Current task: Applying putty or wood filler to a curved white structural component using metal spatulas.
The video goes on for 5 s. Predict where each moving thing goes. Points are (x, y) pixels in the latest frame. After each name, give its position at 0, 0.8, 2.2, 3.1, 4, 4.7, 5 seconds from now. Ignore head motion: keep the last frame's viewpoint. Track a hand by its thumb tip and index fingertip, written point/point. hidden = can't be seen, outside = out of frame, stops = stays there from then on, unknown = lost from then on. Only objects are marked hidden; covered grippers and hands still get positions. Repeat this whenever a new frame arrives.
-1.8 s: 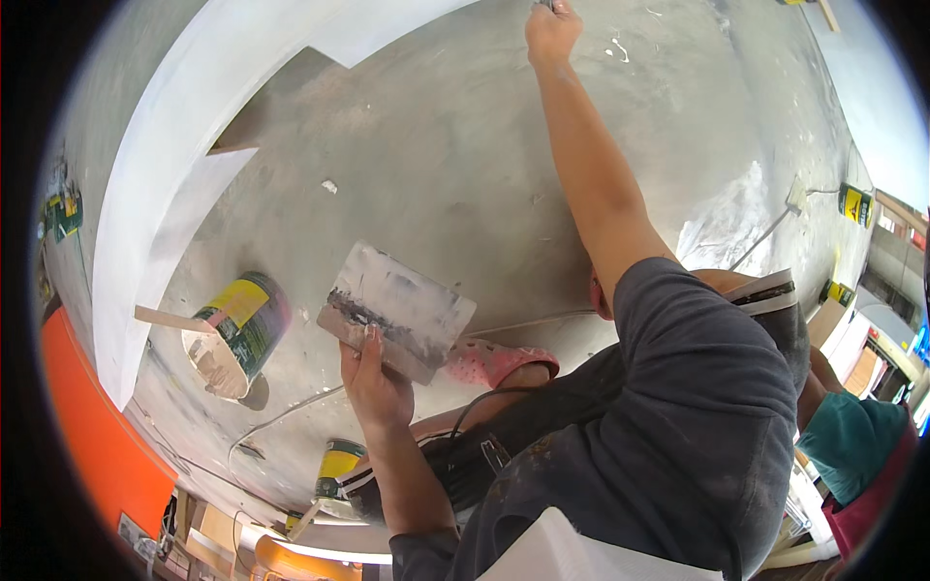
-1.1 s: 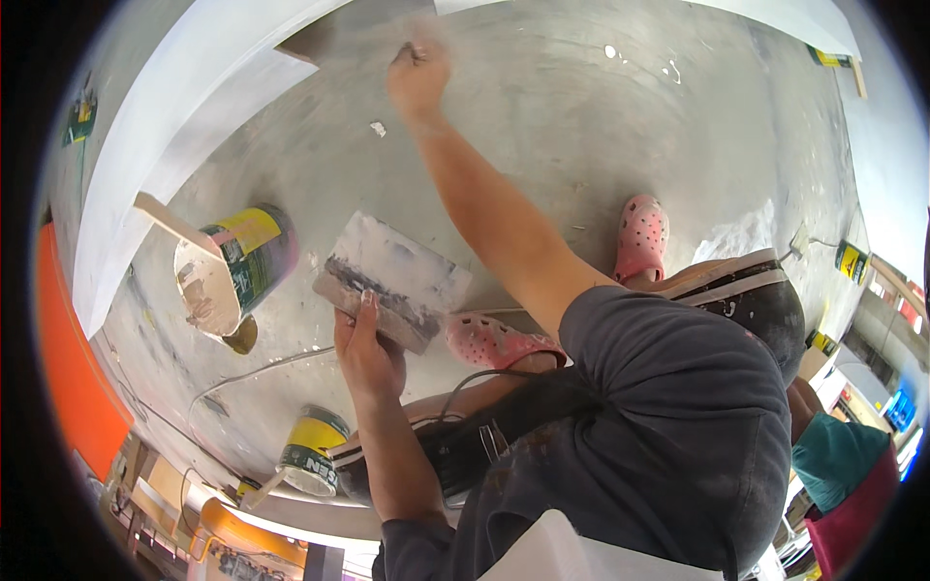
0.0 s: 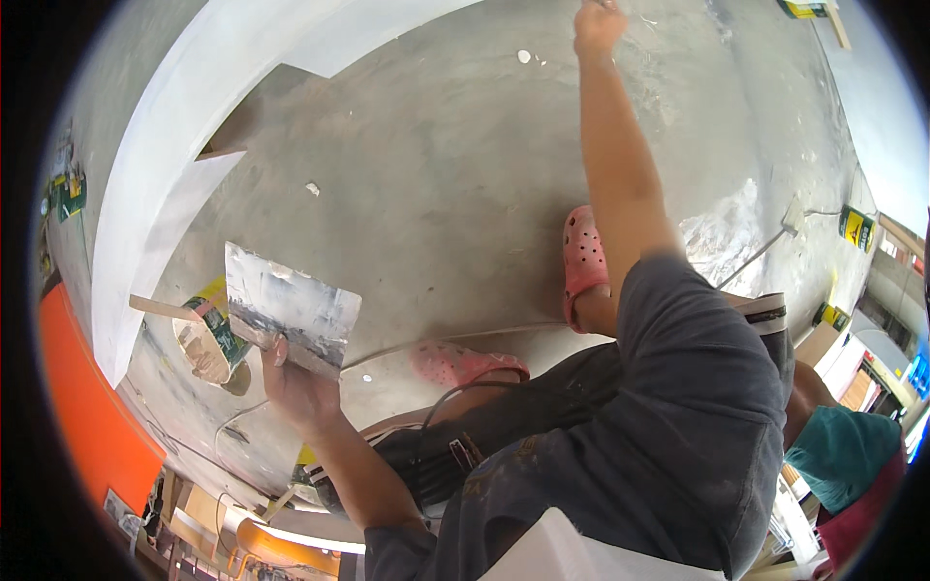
wide metal putty spatula: (291, 309) (287, 320) (273, 297) (194, 536) outside outside outside
smaller metal putty spatula: (319, 159) (289, 145) hidden (278, 477) (272, 445) (299, 493) (330, 508)
left hand: (279, 346)/(271, 300) (275, 355)/(268, 317) (302, 339)/(303, 321) (213, 539)/(207, 519) outside outside outside
right hand: (595, 4)/outside (323, 160)/(298, 136) (329, 176)/(324, 166) (263, 479)/(259, 475) (259, 458)/(255, 448) (288, 492)/(294, 489) (314, 507)/(314, 504)

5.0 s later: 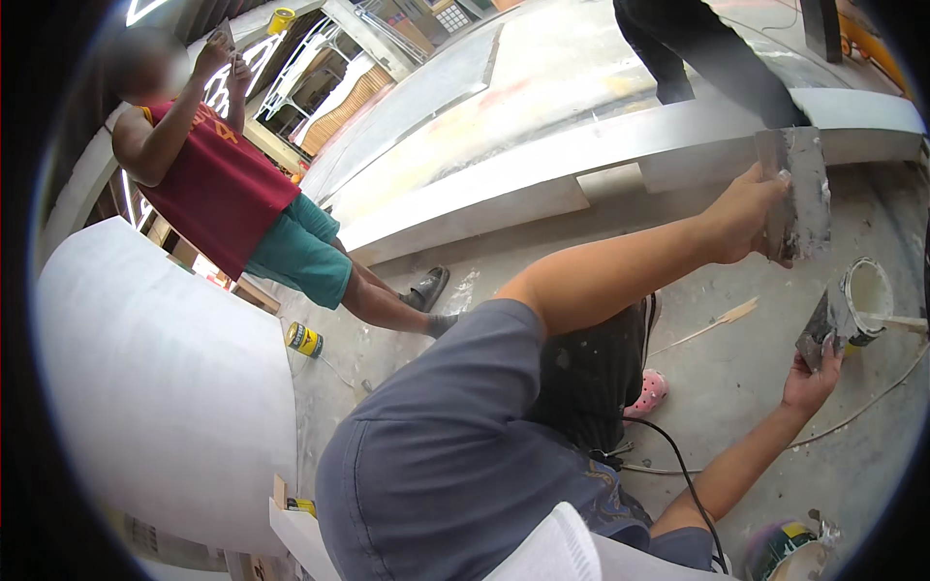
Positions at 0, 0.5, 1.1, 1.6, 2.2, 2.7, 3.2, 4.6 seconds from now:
wide metal putty spatula: (795, 193) (814, 219) (831, 312) (905, 345) hidden (889, 409) (871, 410) (882, 366)
smaller metal putty spatula: (824, 328) (830, 336) (829, 366) (869, 418) hidden (870, 456) (866, 449) (900, 429)
left hand: (789, 179)/(796, 173) (808, 203)/(815, 201) (841, 295)/(840, 292) (875, 413)/(907, 355) unknown
right hand: (833, 346)/(838, 331) (848, 353)/(854, 334) (838, 369)/(843, 352) (882, 422)/(884, 405) unknown

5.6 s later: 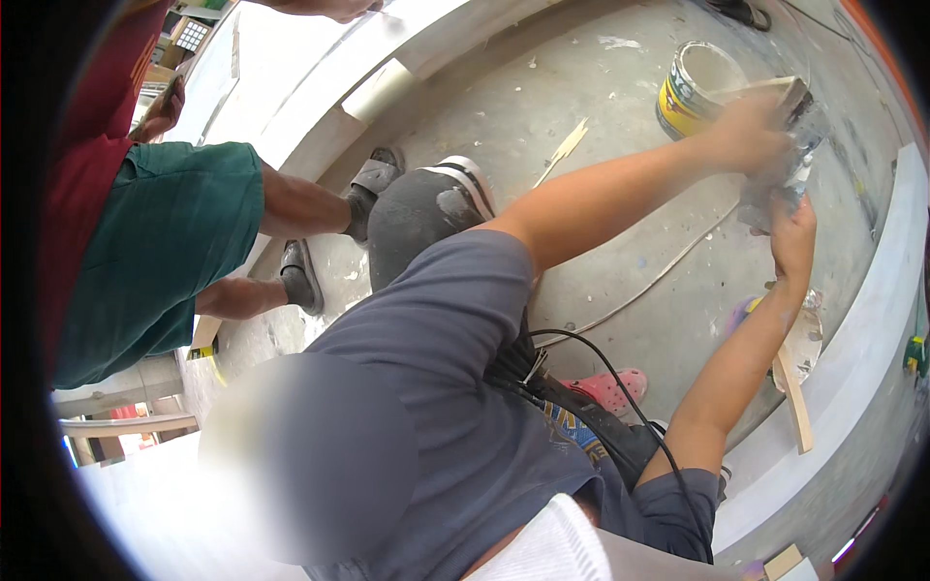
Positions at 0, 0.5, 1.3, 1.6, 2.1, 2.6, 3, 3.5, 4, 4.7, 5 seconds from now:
wide metal putty spatula: (793, 128) (798, 115) (790, 112) (791, 107) (779, 112) (770, 117) (775, 153) (777, 133) (789, 152) (767, 118) (766, 113)
smaller metal putty spatula: (775, 193) (813, 181) (808, 175) (806, 174) (777, 173) (815, 164) (763, 201) (806, 202) (780, 196) (820, 179) (823, 179)
left hand: (787, 143)/(786, 120) (799, 126)/(795, 117) (793, 134)/(790, 116) (792, 131)/(787, 115) (775, 130)/(768, 113) (777, 123)/(774, 114) (785, 150)/(783, 140) (780, 106)/(788, 113) (787, 123)/(790, 128) (769, 119)/(765, 101) (774, 116)/(768, 96)
right hand: (775, 192)/(775, 177) (813, 176)/(818, 167) (800, 172)/(809, 164) (798, 169)/(806, 161) (779, 167)/(786, 157) (807, 168)/(812, 162) (780, 188)/(777, 183) (809, 200)/(808, 194) (802, 190)/(794, 172) (796, 176)/(806, 170) (798, 175)/(807, 167)

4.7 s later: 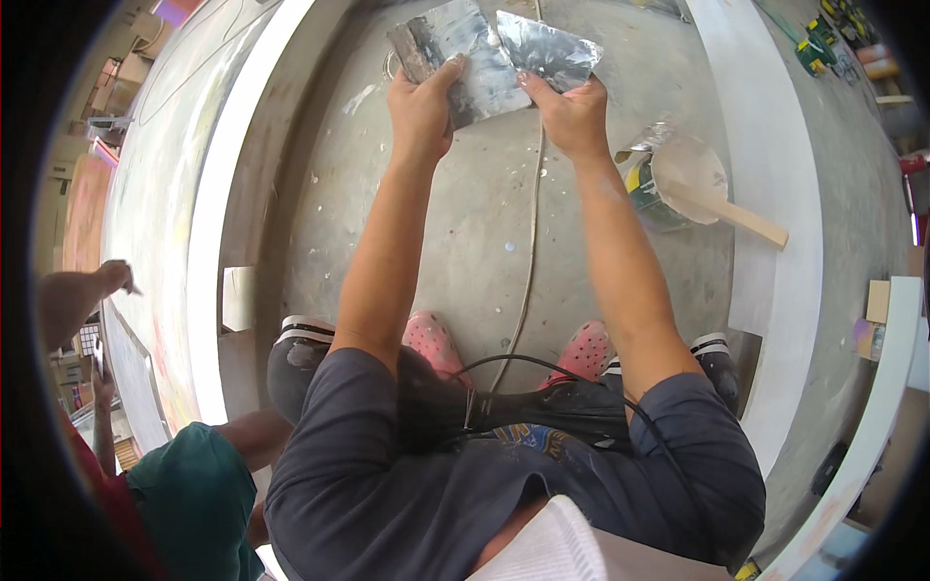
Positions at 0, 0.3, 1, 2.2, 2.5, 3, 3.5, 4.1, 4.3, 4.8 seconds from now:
wide metal putty spatula: (459, 62) (450, 62) (495, 26) (461, 36) (430, 82) (427, 68) (475, 54) (456, 26) (452, 46) (468, 96)
smaller metal putty spatula: (549, 51) (544, 51) (540, 100) (513, 115) (481, 155) (468, 158) (521, 75) (560, 75) (754, 84) (757, 134)
left hand: (458, 62)/(447, 50) (455, 58)/(441, 46) (496, 52)/(481, 39) (465, 60)/(450, 59) (429, 88)/(419, 93) (423, 72)/(415, 55) (450, 45)/(475, 35) (447, 18)/(447, 6) (443, 34)/(454, 28) (462, 82)/(470, 81)
right hand: (525, 76)/(530, 60) (518, 77)/(523, 60) (535, 85)/(531, 66) (513, 80)/(514, 85) (476, 121)/(489, 134) (472, 118)/(485, 128) (527, 70)/(546, 63) (586, 78)/(584, 58) (768, 75)/(774, 69) (764, 131)/(777, 126)

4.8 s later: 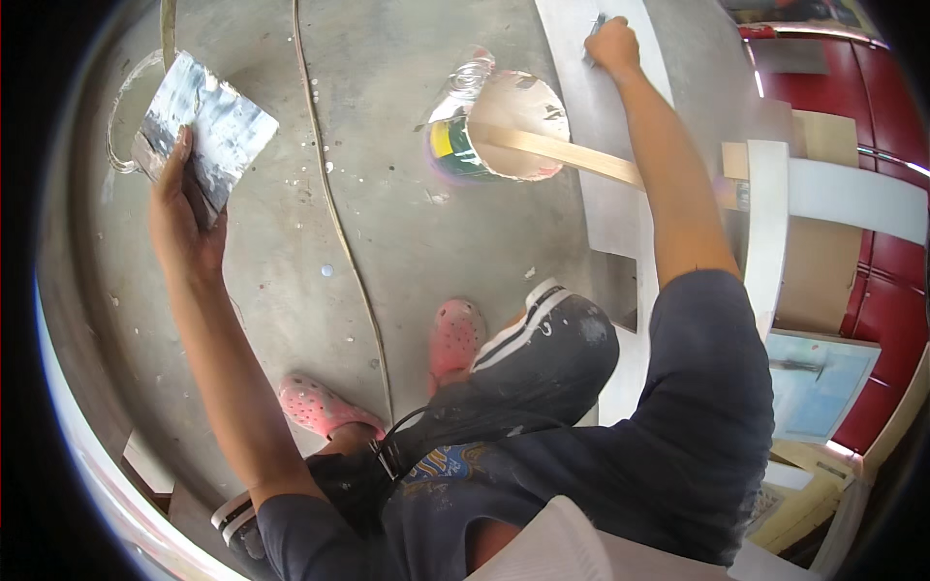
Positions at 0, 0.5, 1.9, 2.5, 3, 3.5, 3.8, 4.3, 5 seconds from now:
wide metal putty spatula: (205, 137) (207, 89) (342, 10) (107, 245) hidden hidden hidden hidden (98, 358)
smaller metal putty spatula: (597, 39) (350, 12) (349, 157) (211, 340) (159, 337) (182, 461) (170, 288) (118, 230) (149, 273)
left hand: (188, 127)/(203, 110) (176, 103)/(188, 85) unknown
right hand: (608, 37)/(625, 30) (348, 26)/(360, 14) (380, 53)/(357, 46) (145, 249)/(140, 247) (109, 165)/(98, 167) (73, 356)/(79, 349) (123, 151)/(126, 184) (132, 197)/(119, 167) (136, 242)/(124, 229)

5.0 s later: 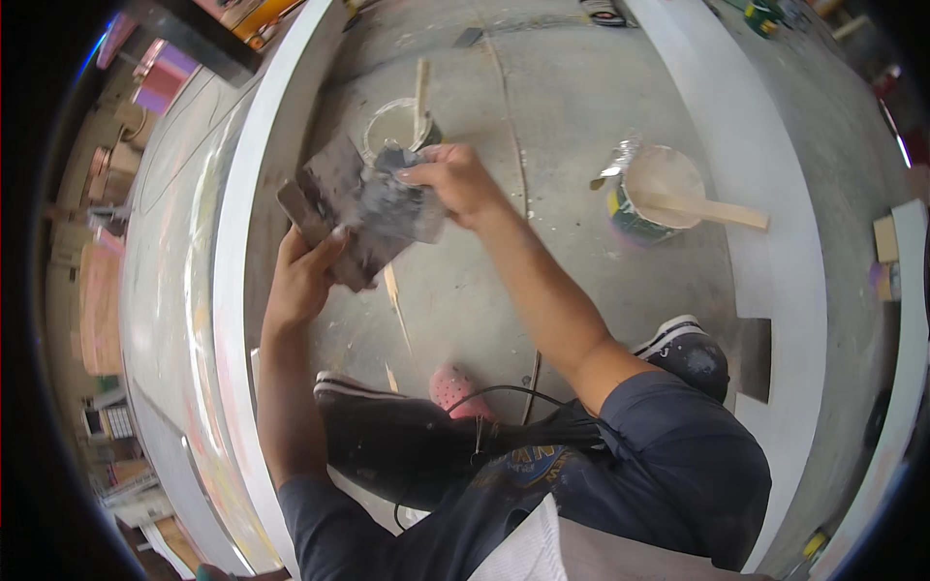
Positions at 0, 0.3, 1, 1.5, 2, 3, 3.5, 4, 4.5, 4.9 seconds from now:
wide metal putty spatula: (346, 211) (399, 244) (358, 142) (330, 169) (317, 188) (338, 198) (329, 187) (337, 190) (356, 193) (306, 182)
smaller metal putty spatula: (403, 196) (421, 127) (370, 182) (465, 106) (384, 221) (409, 251) (375, 186) (418, 153) (417, 197) (420, 197)
left hand: (344, 231)/(349, 215) (374, 270)/(372, 266) (356, 160)/(374, 166) (309, 171)/(313, 149) (302, 197)/(285, 181) (336, 213)/(324, 193) (309, 188)/(325, 163) (338, 192)/(326, 180) (358, 204)/(351, 193) (310, 176)/(304, 167)
right hand: (404, 175)/(396, 169) (441, 122)/(437, 122) (395, 139)/(398, 140) (464, 115)/(501, 80) (379, 208)/(380, 180) (394, 215)/(398, 201) (385, 184)/(388, 172) (399, 188)/(400, 160) (417, 218)/(405, 200) (426, 188)/(422, 170)

